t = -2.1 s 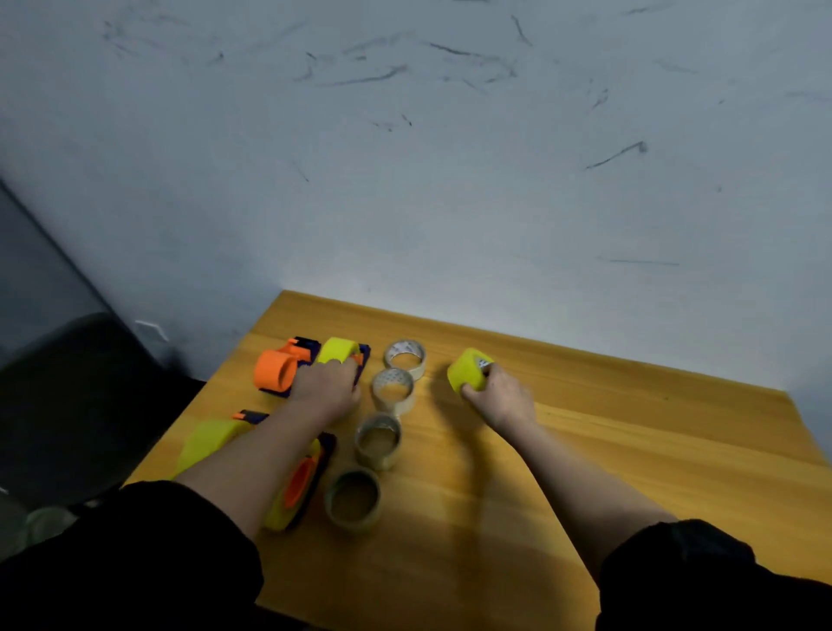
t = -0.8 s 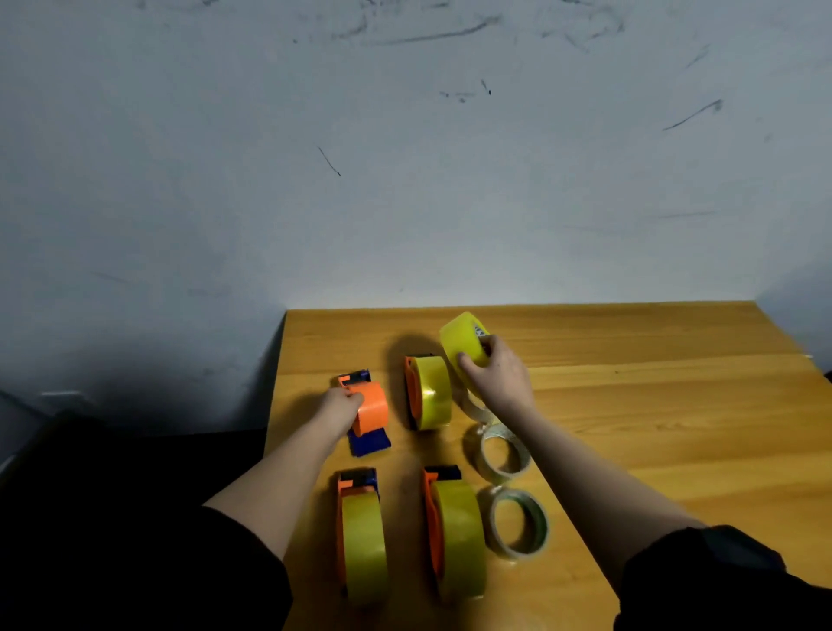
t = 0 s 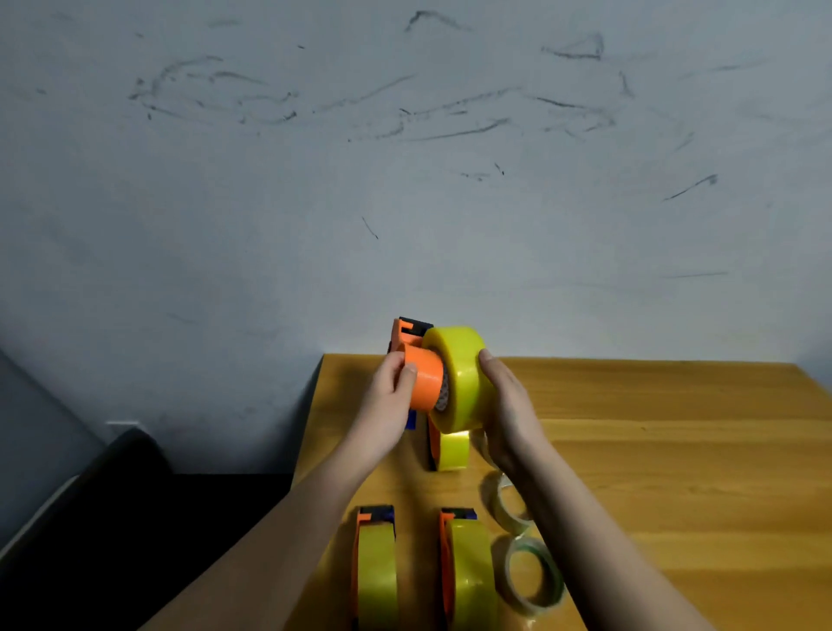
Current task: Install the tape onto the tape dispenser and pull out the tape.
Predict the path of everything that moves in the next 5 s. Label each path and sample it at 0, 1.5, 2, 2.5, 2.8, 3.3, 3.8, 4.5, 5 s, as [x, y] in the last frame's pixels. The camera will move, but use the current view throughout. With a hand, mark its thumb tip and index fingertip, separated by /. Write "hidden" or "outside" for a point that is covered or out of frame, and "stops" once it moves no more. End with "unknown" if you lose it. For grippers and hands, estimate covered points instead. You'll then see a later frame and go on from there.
yellow tape roll: [456, 377] [441, 376] [425, 375] [425, 380] [424, 376] [428, 375] [436, 371] [439, 375] [423, 365]
orange and blue tape dispenser: [416, 370] [412, 351] [426, 309] [438, 320] [438, 317] [435, 308] [430, 301] [419, 308] [431, 293]
left hand: [410, 359]/[410, 349] [432, 351]/[450, 337] [415, 343]/[436, 343] [409, 357]/[451, 371] [411, 353]/[452, 364] [415, 354]/[450, 365] [431, 367]/[449, 347] [434, 407]/[450, 346] [414, 354]/[444, 359]
right hand: [478, 347]/[460, 360] [436, 372]/[434, 332] [443, 341]/[437, 349] [411, 389]/[409, 360] [412, 407]/[413, 352] [414, 409]/[412, 356] [435, 367]/[417, 353] [451, 345]/[419, 359] [410, 400]/[407, 351]

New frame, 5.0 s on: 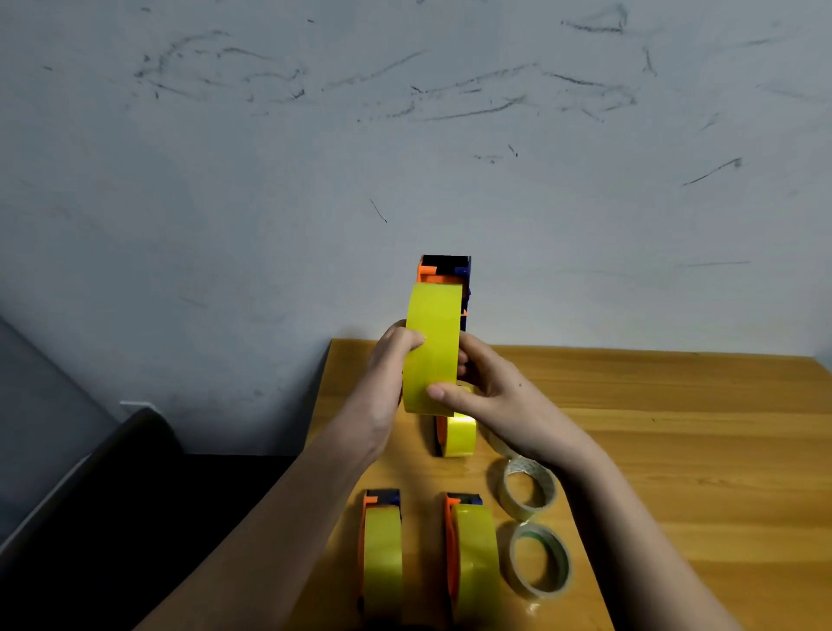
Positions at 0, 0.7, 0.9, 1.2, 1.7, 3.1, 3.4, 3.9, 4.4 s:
yellow tape roll: [433, 349] [436, 348] [441, 359] [447, 361] [442, 358] [445, 354] stops
orange and blue tape dispenser: [443, 275] [408, 299] [448, 286] [458, 285] [462, 287] [404, 301] stops
left hand: [424, 338]/[455, 343] [435, 358]/[445, 326] [439, 349]/[452, 339] [442, 348]/[462, 341] [440, 343]/[457, 332] [437, 323]/[464, 323] [424, 322]/[471, 330] [441, 316]/[469, 326] [437, 319]/[480, 332]
right hand: [420, 384]/[417, 335] [435, 357]/[480, 306] [434, 393]/[469, 278] [434, 411]/[474, 284] [425, 432]/[467, 294] [429, 377]/[440, 343] [429, 378]/[448, 318] [430, 378]/[443, 348] [429, 379]/[443, 335]

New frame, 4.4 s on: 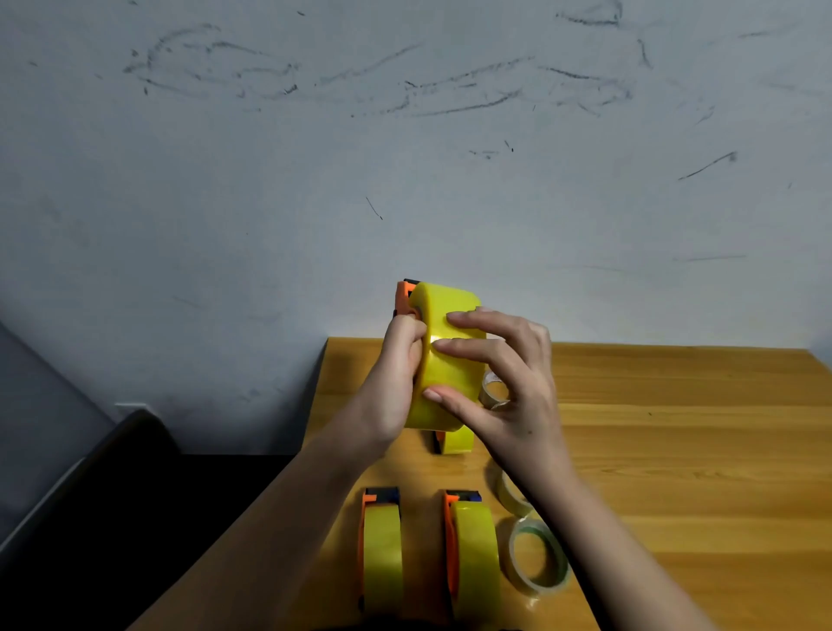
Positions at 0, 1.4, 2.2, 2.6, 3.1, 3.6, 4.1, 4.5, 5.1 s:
yellow tape roll: [447, 356] [448, 376] [445, 379] [428, 363] [429, 364] [441, 357] [444, 355] [439, 358] [448, 359]
orange and blue tape dispenser: [406, 301] [420, 314] [413, 325] [373, 343] [371, 347] [393, 322] [421, 382] [471, 300] [488, 315]
left hand: [434, 318]/[478, 330] [442, 333]/[466, 348] [470, 318]/[436, 327] [427, 303]/[405, 314] [428, 303]/[419, 323] [439, 308]/[433, 307] [408, 303]/[460, 311] [411, 327]/[457, 340] [423, 314]/[441, 315]
right hand: [427, 378]/[441, 334] [446, 352]/[457, 353] [456, 355]/[466, 359] [460, 358]/[467, 361] [483, 341]/[465, 328] [461, 334]/[455, 321] [444, 380]/[462, 319] [416, 430]/[470, 297] [433, 410]/[482, 319]

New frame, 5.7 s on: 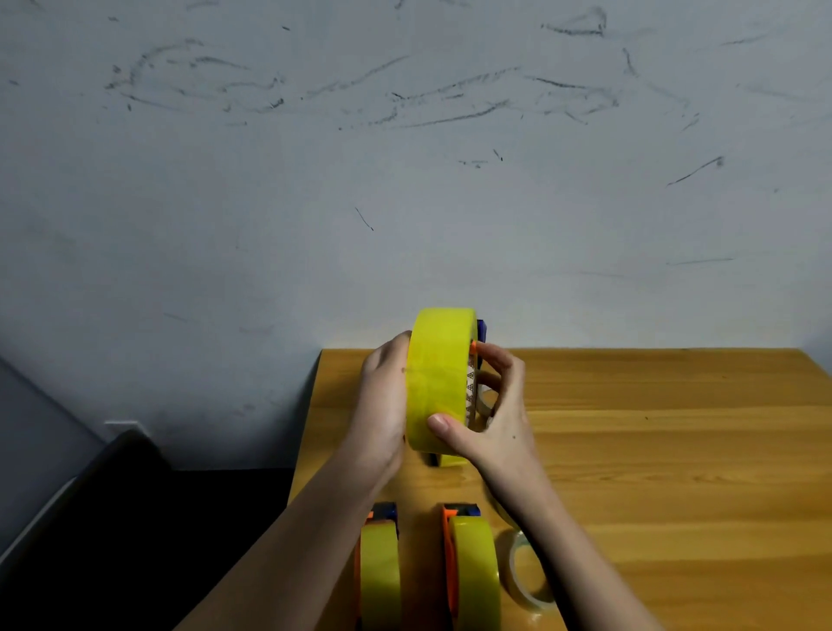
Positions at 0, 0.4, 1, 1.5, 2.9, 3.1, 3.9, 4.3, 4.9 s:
yellow tape roll: [442, 380] [449, 372] [444, 365] [450, 371] [469, 378] [464, 384] [466, 394] [473, 377] [506, 380]
orange and blue tape dispenser: [480, 336] [485, 326] [478, 322] [428, 310] [438, 335] [432, 325] [427, 357] [440, 336] [394, 333]
left hand: [408, 331]/[423, 330] [423, 329]/[433, 329] [426, 319]/[441, 324] [417, 313]/[441, 316] [429, 330]/[449, 348] [424, 315]/[447, 336] [424, 310]/[435, 336] [431, 318]/[435, 338] [374, 298]/[388, 324]
right hand: [423, 419]/[475, 336] [442, 397]/[479, 329] [428, 421]/[480, 316] [427, 403]/[473, 312] [473, 370]/[467, 317] [464, 378]/[459, 320] [463, 398]/[464, 319] [475, 374]/[482, 301] [525, 370]/[495, 317]

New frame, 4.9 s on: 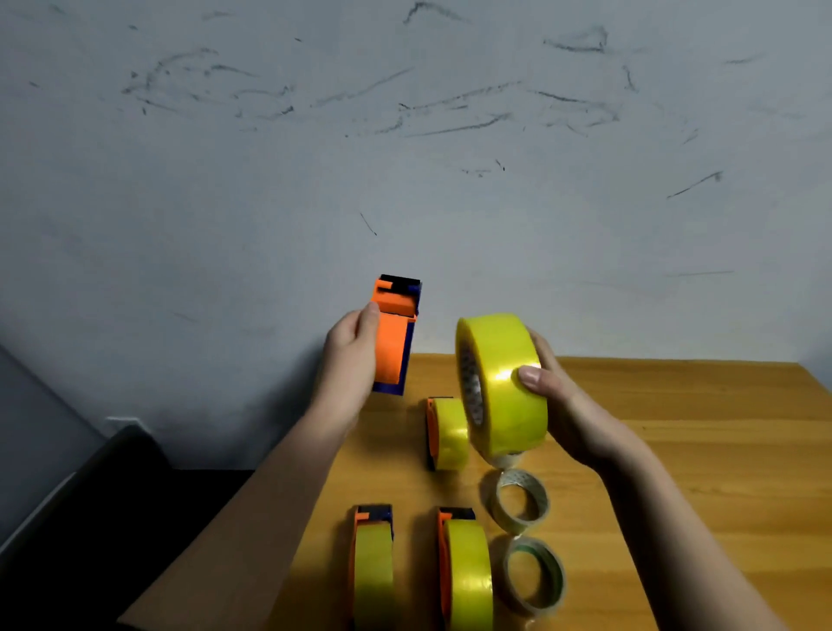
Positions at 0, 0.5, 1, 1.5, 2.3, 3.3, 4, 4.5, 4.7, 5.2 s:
yellow tape roll: [502, 384] [456, 453] [466, 435] [447, 414] [465, 391] [445, 394] [432, 401] [432, 402] [432, 401] [436, 383]
orange and blue tape dispenser: [394, 336] [422, 322] [439, 358] [408, 363] [416, 349] [423, 336] [437, 336] [439, 337] [440, 335] [429, 333]
left hand: [375, 301]/[388, 327] [424, 326]/[433, 328] [457, 396]/[457, 364] [440, 395]/[432, 359] [398, 331]/[417, 352] [464, 366]/[470, 362] [449, 416]/[450, 378] [448, 418]/[447, 380] [447, 420]/[445, 382] [452, 420]/[433, 357]
right hand: [519, 374]/[494, 322] [471, 408]/[438, 425] [471, 361]/[448, 392] [543, 304]/[520, 349] [481, 367]/[449, 354] [451, 353]/[433, 356] [457, 360]/[459, 348] [461, 355]/[465, 355] [468, 348]/[470, 347] [451, 345]/[458, 347]

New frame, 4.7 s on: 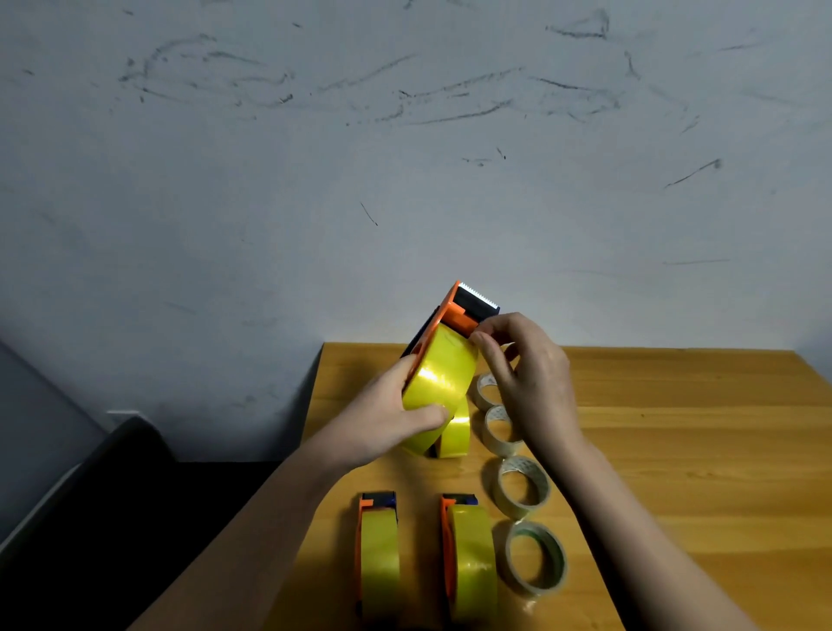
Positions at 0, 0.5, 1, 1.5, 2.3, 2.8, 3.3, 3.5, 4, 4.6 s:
yellow tape roll: [438, 386] [442, 370] [440, 377] [441, 377] [449, 386] [440, 399] [434, 391] [436, 389] [446, 385] [458, 407]
orange and blue tape dispenser: [446, 321] [434, 321] [435, 325] [436, 324] [465, 325] [484, 342] [474, 329] [475, 326] [465, 323] [495, 344]
left hand: [453, 405]/[451, 368] [458, 405]/[438, 344] [453, 416]/[433, 364] [454, 418]/[442, 368] [483, 378]/[460, 375] [470, 373]/[458, 392] [462, 365]/[451, 380] [463, 369]/[452, 380] [475, 372]/[463, 375] [478, 394]/[476, 401]
right hand: [473, 334]/[476, 334] [457, 331]/[464, 333] [466, 331]/[469, 330] [458, 342]/[460, 334] [507, 311]/[512, 313] [505, 326]/[491, 331] [470, 345]/[494, 330] [476, 341]/[487, 328] [484, 331]/[485, 336] [535, 298]/[527, 312]

